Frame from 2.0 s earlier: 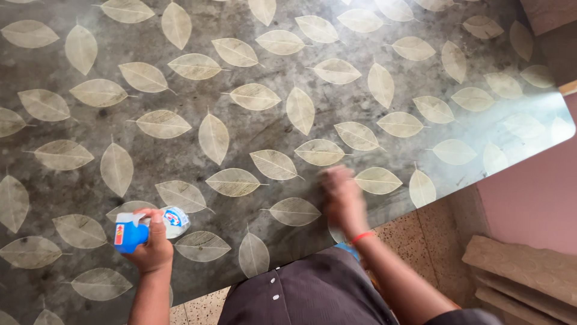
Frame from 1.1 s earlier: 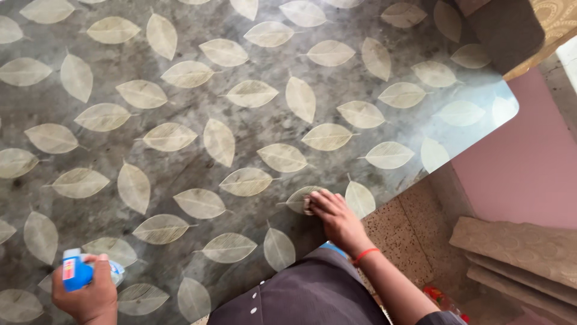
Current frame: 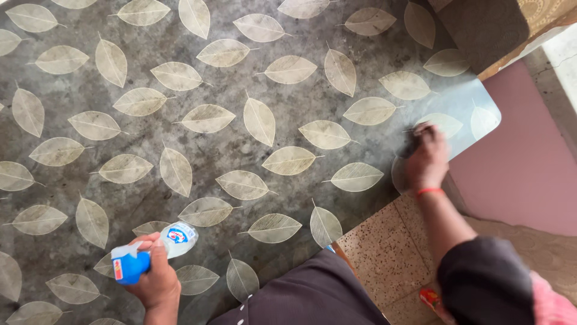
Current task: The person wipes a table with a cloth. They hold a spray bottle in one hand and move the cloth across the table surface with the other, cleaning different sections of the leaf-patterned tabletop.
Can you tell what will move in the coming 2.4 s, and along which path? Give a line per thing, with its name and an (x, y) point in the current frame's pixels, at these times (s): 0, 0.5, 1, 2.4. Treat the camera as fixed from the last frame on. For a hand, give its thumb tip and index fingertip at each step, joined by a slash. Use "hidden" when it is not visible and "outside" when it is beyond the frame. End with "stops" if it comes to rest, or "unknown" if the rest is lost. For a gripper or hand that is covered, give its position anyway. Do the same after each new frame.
clear spray bottle with blue trigger head: (159, 250) (160, 254) (159, 253) (133, 321)
small dark cloth: (417, 138) (399, 137) (332, 185) (309, 179)
left hand: (160, 244)/(150, 244) (160, 247)/(150, 245) (159, 246)/(150, 245) (145, 311)/(132, 305)
right hand: (414, 145)/(410, 135) (410, 144)/(397, 130) (353, 191)/(338, 176) (298, 179)/(302, 176)

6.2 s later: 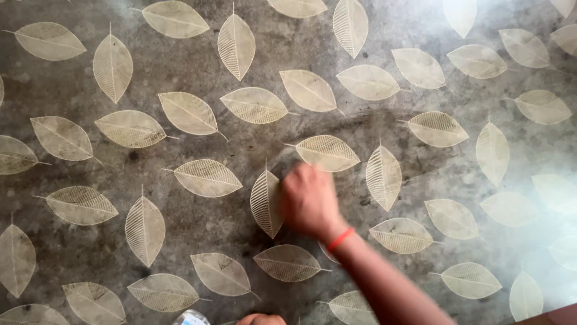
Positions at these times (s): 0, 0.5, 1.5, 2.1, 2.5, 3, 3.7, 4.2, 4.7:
small dark cloth: (294, 185) (425, 174) (281, 154) (400, 124) (306, 160) (263, 160) (284, 149) (405, 107) (293, 222)
left hand: (210, 323)/(234, 318) (214, 313)/(238, 315) (229, 174)/(193, 152) (229, 174)/(195, 150) (229, 174)/(195, 151) (230, 175)/(197, 153) (229, 175)/(194, 154) (227, 175)/(193, 154) (222, 175)/(192, 156)
right hand: (296, 194)/(302, 181) (421, 174)/(428, 168) (279, 169)/(286, 164) (392, 121)/(403, 119) (311, 166)/(310, 156) (270, 165)/(271, 158) (286, 159)/(288, 154) (394, 102)/(403, 98) (285, 228)/(287, 223)

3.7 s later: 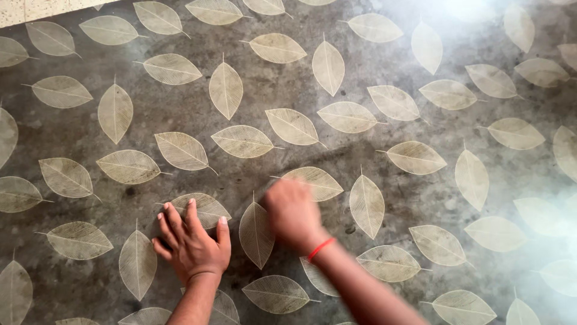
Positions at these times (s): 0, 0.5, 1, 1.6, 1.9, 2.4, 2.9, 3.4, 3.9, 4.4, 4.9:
small dark cloth: (278, 193) (393, 151) (288, 269) (297, 268) (301, 262) (317, 269) (324, 274) (210, 279) (300, 291) outside (296, 294)
left hand: (223, 220)/(189, 200) (221, 221)/(188, 200) (216, 220)/(187, 202) outside outside outside outside outside outside outside outside
right hand: (280, 203)/(282, 199) (383, 146)/(391, 143) (280, 276)/(281, 271) (288, 272)/(291, 265) (292, 266)/(295, 256) (307, 268)/(314, 258) (317, 272)/(325, 262) (210, 283)/(207, 275) (289, 301)/(285, 282) outside (291, 302)/(288, 281)

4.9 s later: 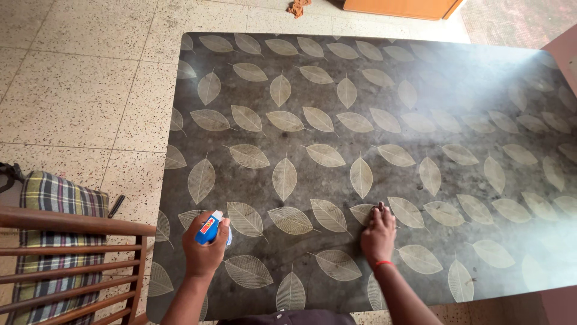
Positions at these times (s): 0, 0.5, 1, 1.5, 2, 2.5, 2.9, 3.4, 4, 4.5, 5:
clear spray bottle with blue trigger head: (213, 230) (214, 231) (213, 231) (218, 229) (217, 231) (220, 229) (216, 230) (214, 231) (228, 247) (227, 258) (218, 234)
small dark cloth: (376, 215) (308, 216) (282, 231) (392, 211) (281, 253) (367, 221) (272, 227) (277, 215) (376, 202) (364, 200) (316, 186)
left hand: (227, 222)/(218, 214) (228, 223)/(219, 216) (229, 223)/(219, 215) (233, 222)/(224, 215) (232, 222)/(223, 215) (234, 221)/(225, 214) (231, 223)/(222, 215) (229, 224)/(220, 216) (245, 245)/(239, 236) (246, 255)/(238, 246) (232, 227)/(226, 218)
right hand: (371, 221)/(371, 207) (314, 231)/(303, 217) (292, 244)/(285, 232) (383, 217)/(377, 207) (289, 272)/(281, 266) (356, 226)/(354, 218) (279, 241)/(266, 235) (282, 230)/(279, 213) (374, 213)/(373, 196) (355, 208)/(360, 190) (321, 207)/(313, 194)

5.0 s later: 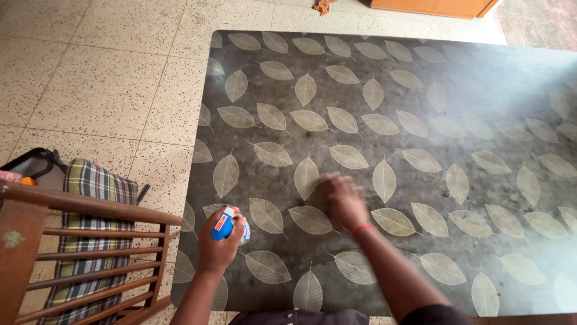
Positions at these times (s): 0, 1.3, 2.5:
small dark cloth: (329, 187) (272, 208) (404, 210)
right hand: (333, 208)/(325, 195) (275, 219)/(268, 200) (395, 217)/(398, 200)

